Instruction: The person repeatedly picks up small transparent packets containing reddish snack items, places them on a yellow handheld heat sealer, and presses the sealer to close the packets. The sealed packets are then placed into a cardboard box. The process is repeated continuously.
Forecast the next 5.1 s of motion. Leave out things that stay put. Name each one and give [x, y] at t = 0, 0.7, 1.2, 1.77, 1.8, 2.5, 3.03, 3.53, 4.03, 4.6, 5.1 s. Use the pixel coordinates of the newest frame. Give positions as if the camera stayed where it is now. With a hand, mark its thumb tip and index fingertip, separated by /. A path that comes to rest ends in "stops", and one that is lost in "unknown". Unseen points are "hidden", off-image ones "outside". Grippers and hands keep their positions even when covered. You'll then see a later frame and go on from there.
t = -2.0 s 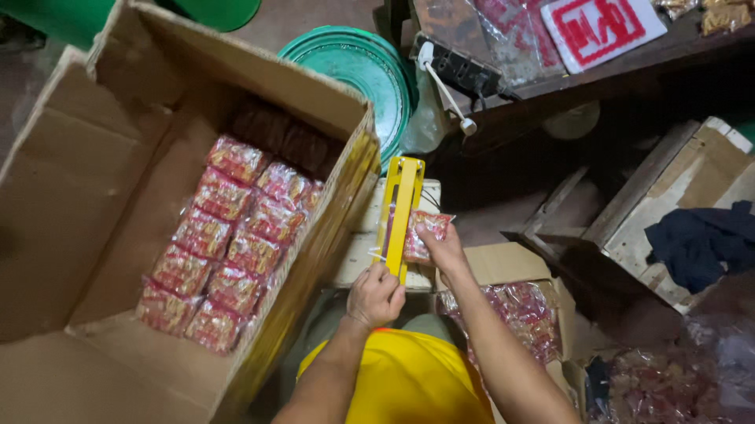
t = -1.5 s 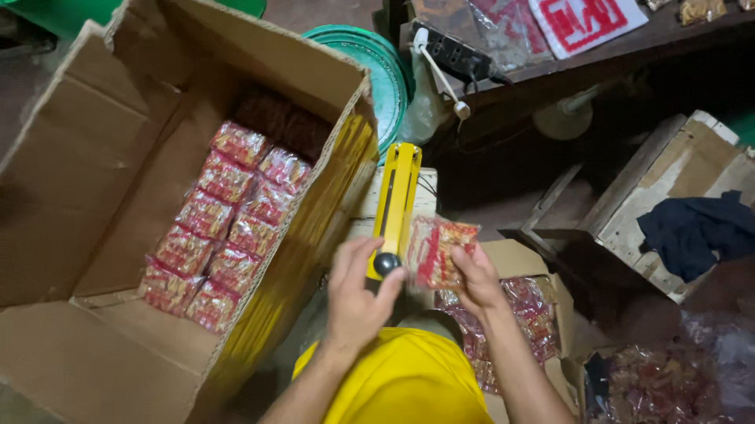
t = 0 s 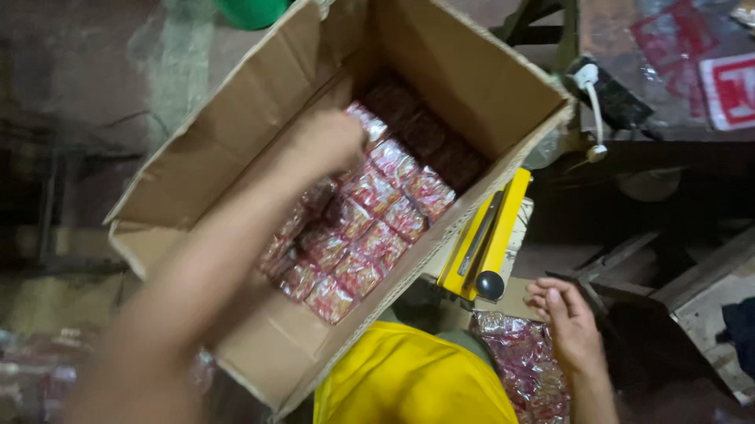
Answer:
clear packet of reddish snacks: hidden [396, 209] [486, 282] [507, 334] [502, 335] [477, 310] [506, 255] [508, 253] [511, 251] [520, 299] [239, 273]
left hand: [354, 158]/[359, 155] [399, 231]/[413, 207] [499, 323]/[477, 253] [493, 343]/[486, 321] [482, 342]/[477, 324] [443, 296]/[441, 282] [492, 260]/[476, 257] [488, 296]/[469, 301] [494, 305]/[476, 299] [506, 317]/[497, 288] unknown
right hand: [551, 299]/[540, 292] [508, 322]/[501, 318] [538, 354]/[497, 296] [524, 336]/[515, 315] [520, 337]/[514, 318] [480, 321]/[490, 301] [502, 252]/[512, 246] [502, 251]/[512, 245] [500, 242]/[514, 237] [524, 314]/[518, 274] [521, 293]/[512, 285]

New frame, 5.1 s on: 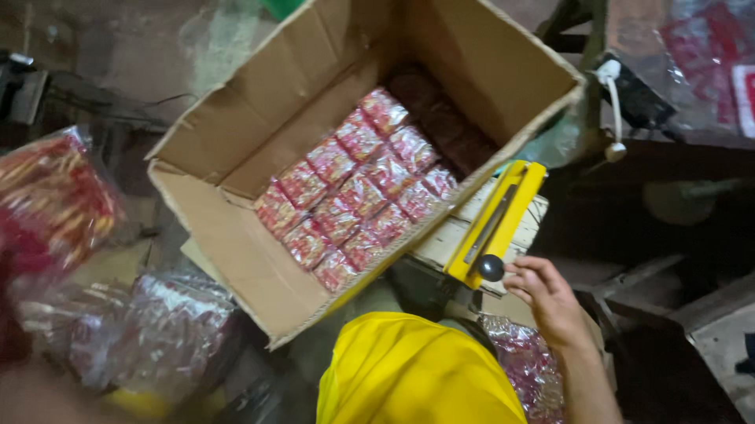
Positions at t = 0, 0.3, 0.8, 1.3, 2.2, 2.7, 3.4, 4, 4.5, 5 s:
clear packet of reddish snacks: [256, 225] [129, 200] hidden hidden hidden hidden hidden hidden hidden hidden
clear packet of reddish snacks: hidden hidden hidden hidden [533, 321] [494, 279] [516, 251] [524, 251] [541, 279] hidden
right hand: [522, 277]/[515, 271] [538, 280]/[530, 275] [528, 291]/[520, 286] [531, 312]/[527, 305] [544, 318]/[541, 301] [497, 274]/[500, 275] [513, 236]/[518, 244] [514, 244]/[528, 243] [549, 297]/[532, 263] [527, 266]/[517, 253]

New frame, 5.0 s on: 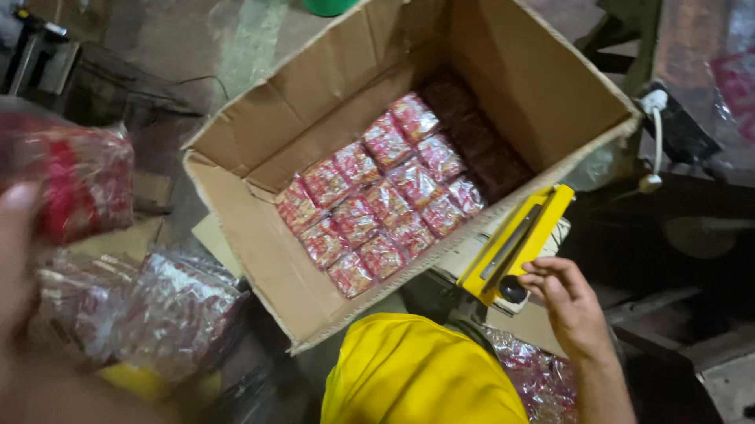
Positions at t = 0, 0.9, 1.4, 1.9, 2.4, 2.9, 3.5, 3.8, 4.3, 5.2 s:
clear packet of reddish snacks: hidden hidden [408, 137] [595, 308] [524, 360] [533, 271] [541, 264] [542, 260] [564, 292] [145, 176]
right hand: [550, 286]/[540, 270] [571, 331]/[564, 322] [536, 313]/[526, 300] [581, 331]/[576, 290] [533, 376]/[531, 347] [528, 268]/[536, 270] [539, 261]/[545, 263] [539, 258]/[546, 259] [578, 303]/[579, 281] [551, 294]/[545, 290]

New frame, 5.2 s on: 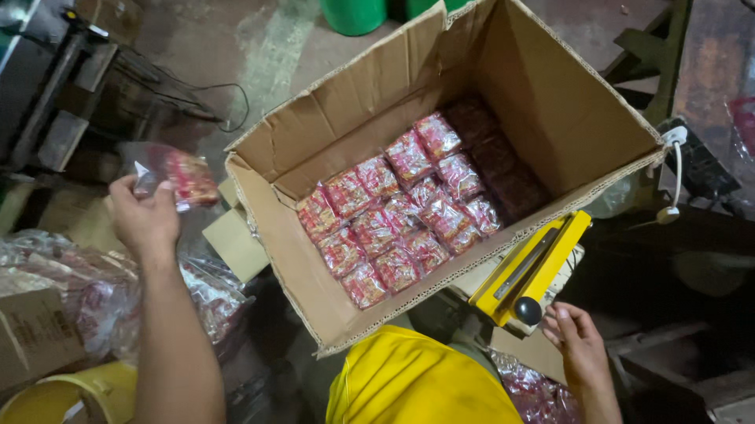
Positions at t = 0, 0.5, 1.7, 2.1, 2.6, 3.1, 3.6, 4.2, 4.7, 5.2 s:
clear packet of reddish snacks: hidden hidden [563, 362] [520, 373] [529, 310] [551, 292] [547, 291] [575, 323] [516, 344] [152, 222]
left hand: [161, 190]/[142, 189] [380, 174]/[377, 161] [576, 371]/[562, 322] [507, 353]/[502, 345] [471, 296]/[476, 297] [521, 326]/[503, 322] [517, 330]/[500, 326] [522, 334]/[512, 294] [497, 353]/[496, 343] [137, 265]/[145, 223]
right hand: [562, 318]/[556, 314] [508, 346]/[501, 350] [574, 373]/[552, 341] [531, 381]/[527, 364] [535, 309]/[547, 305] [541, 278]/[553, 281] [545, 283]/[550, 284] [571, 318]/[580, 313] [544, 369]/[520, 331] [551, 302]/[545, 295]

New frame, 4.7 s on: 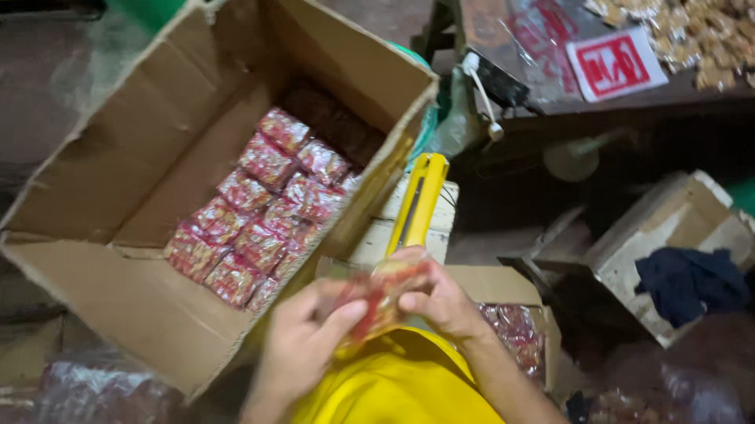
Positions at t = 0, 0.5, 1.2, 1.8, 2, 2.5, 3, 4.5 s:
clear packet of reddish snacks: [380, 294] outside hidden hidden hidden hidden hidden hidden
clear packet of reddish snacks: hidden hidden hidden [323, 202] [303, 137] [462, 271] [459, 306] [437, 231]
left hand: [361, 311]/[363, 301] outside [254, 191]/[241, 187] [334, 207]/[321, 200] [286, 159]/[289, 154] [435, 288]/[425, 242] [444, 302]/[444, 297] [418, 277]/[412, 275]
right hand: [404, 307]/[388, 280] [419, 242]/[416, 237] [445, 253]/[445, 243] [437, 288]/[435, 282] [421, 280]/[419, 274] [484, 280]/[465, 248] [468, 303]/[464, 283] [435, 225]/[442, 224]

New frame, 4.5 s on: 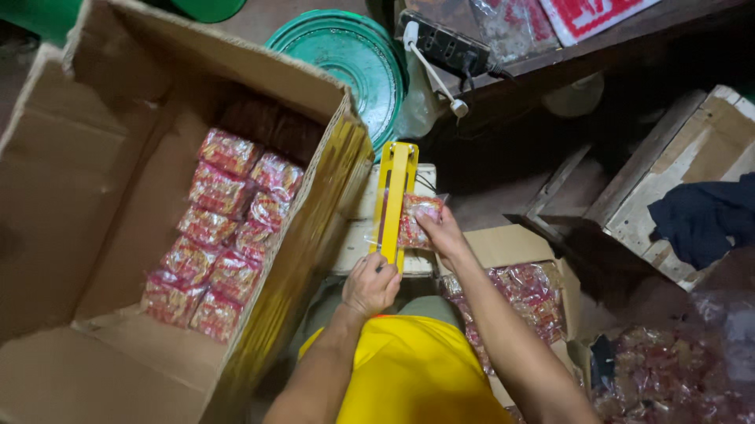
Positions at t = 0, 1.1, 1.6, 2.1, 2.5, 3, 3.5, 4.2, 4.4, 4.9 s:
clear packet of reddish snacks: [419, 223] outside hidden hidden hidden hidden hidden hidden hidden hidden
clear packet of reddish snacks: hidden hidden hidden hidden hidden [260, 313] [422, 313] [417, 230] stops
left hand: [401, 283]/[396, 279] outside outside [170, 232]/[174, 243] [244, 274]/[246, 270] [294, 360]/[282, 261] [404, 308]/[401, 300] [367, 231]/[365, 224] [399, 280]/[394, 282] [398, 284]/[394, 284]
right hand: [414, 218]/[424, 212] [399, 266]/[389, 242] [423, 243]/[418, 233] [425, 256]/[421, 248] [430, 274]/[427, 259] [399, 349]/[379, 291] [431, 319]/[433, 295] [412, 230]/[424, 222] [409, 225]/[423, 217] [420, 222]/[425, 218]

